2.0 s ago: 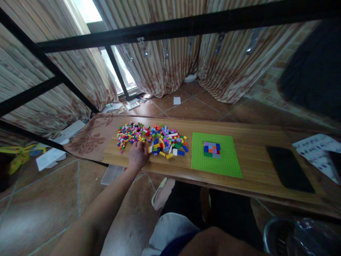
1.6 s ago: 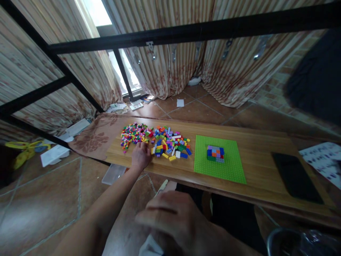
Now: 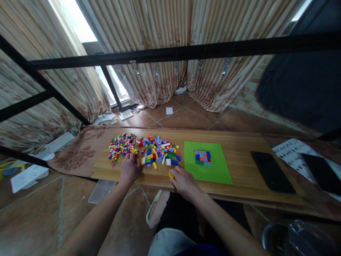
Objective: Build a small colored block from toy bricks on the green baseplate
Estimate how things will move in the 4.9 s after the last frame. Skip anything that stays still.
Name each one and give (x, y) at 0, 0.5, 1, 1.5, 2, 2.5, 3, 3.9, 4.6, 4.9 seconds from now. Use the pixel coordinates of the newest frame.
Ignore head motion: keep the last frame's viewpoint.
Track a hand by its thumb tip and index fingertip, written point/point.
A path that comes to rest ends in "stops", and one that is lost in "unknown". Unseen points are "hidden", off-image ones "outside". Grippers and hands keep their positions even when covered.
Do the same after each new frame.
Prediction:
yellow toy brick: (171, 175) (198, 155) (198, 155) (198, 156) (198, 157) (198, 157) (197, 156) hidden hidden (198, 157)
right hand: (173, 180)/(169, 175) (198, 159)/(197, 153) (200, 156)/(200, 151) (198, 152)/(200, 147) (200, 153)/(199, 150) (200, 154)/(197, 150) (199, 155)/(195, 151) (190, 146)/(194, 141) (188, 146)/(190, 139) (168, 173)/(163, 167)

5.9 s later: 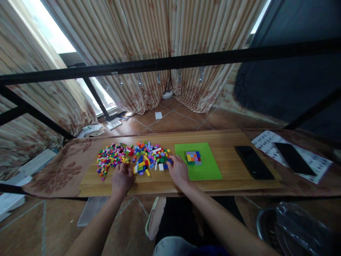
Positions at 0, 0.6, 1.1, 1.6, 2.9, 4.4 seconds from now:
blue toy brick: (170, 161) (171, 162) (192, 166) (191, 163) stops
right hand: (169, 162)/(168, 159) (171, 163)/(168, 160) (195, 167)/(193, 164) (194, 161)/(193, 160) (194, 165)/(190, 162) (194, 167)/(190, 163)

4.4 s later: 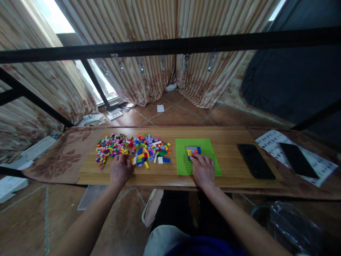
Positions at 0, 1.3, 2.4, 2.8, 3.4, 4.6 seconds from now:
right hand: (194, 162)/(190, 159) (191, 152)/(200, 143) (188, 140)/(189, 135) (184, 142)/(186, 139) (192, 161)/(188, 144) (170, 170)/(166, 165)

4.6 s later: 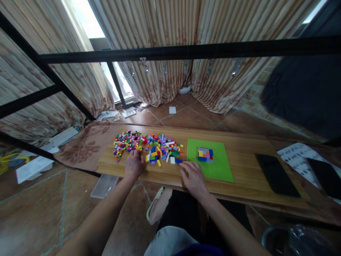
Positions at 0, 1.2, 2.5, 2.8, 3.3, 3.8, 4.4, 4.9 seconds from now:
small orange toy brick: (182, 153) (185, 158) (211, 169) (210, 170) (209, 171) (210, 173) stops
right hand: (182, 170)/(179, 165) (184, 156)/(181, 156) (212, 173)/(207, 165) (212, 171)/(209, 169) (212, 173)/(209, 172) (214, 176)/(210, 174) (214, 178)/(211, 176) (211, 177)/(208, 174)

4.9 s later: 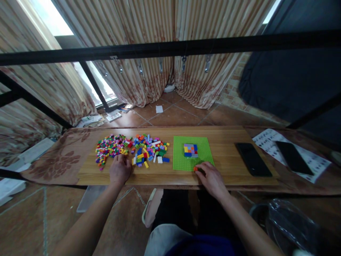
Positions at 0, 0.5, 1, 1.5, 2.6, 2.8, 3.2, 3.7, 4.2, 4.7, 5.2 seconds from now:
small orange toy brick: (196, 169) (172, 167) (164, 165) stops
dark green toy brick: (161, 154) (161, 154) (161, 154) (161, 154) (173, 155) (198, 158) (209, 165) (204, 155) (197, 152) stops
right hand: (198, 171)/(195, 169) (174, 170)/(172, 169) (167, 166)/(166, 165) (168, 156)/(166, 155) (175, 158)/(175, 157) (201, 161)/(199, 159) (206, 166)/(204, 161) (200, 157)/(200, 152) (196, 156)/(197, 149) (198, 152)/(199, 154) (197, 152)/(198, 153)

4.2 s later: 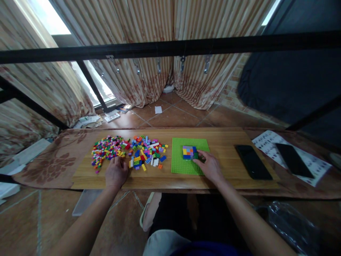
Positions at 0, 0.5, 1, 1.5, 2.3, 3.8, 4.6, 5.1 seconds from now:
small purple toy brick: hidden hidden hidden hidden hidden hidden (164, 153) (168, 159)
right hand: (195, 158)/(196, 152) (197, 154)/(198, 156) (196, 154)/(197, 155) (196, 154)/(198, 156) (199, 149)/(200, 154) (175, 157)/(176, 149) (163, 155)/(162, 155) (167, 159)/(166, 158)

